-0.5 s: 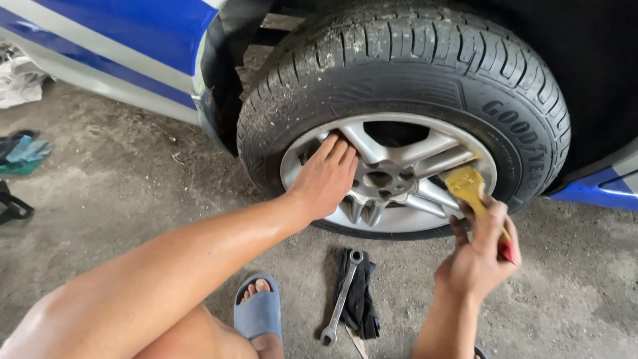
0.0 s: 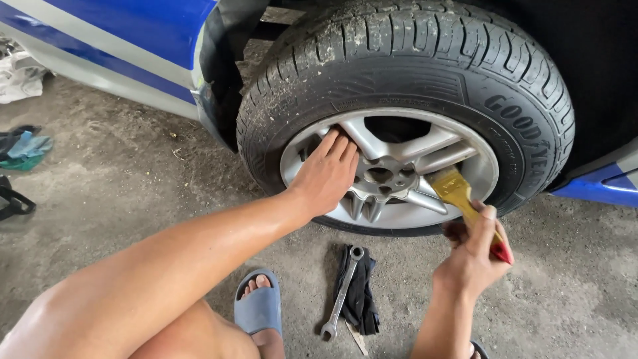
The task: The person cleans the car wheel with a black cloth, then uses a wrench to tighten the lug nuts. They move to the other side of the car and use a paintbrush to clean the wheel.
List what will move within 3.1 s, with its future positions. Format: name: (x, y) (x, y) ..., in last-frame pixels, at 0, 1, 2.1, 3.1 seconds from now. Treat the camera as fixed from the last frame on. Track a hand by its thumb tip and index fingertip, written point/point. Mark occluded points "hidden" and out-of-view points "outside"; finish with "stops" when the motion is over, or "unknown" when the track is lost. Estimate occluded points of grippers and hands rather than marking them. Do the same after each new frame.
yellow paintbrush with red handle tip: (470, 209) (465, 213) (490, 217) (482, 213)
right hand: (487, 209)/(474, 208) (453, 217)/(457, 206) (478, 224)/(481, 206) (471, 217)/(467, 205)

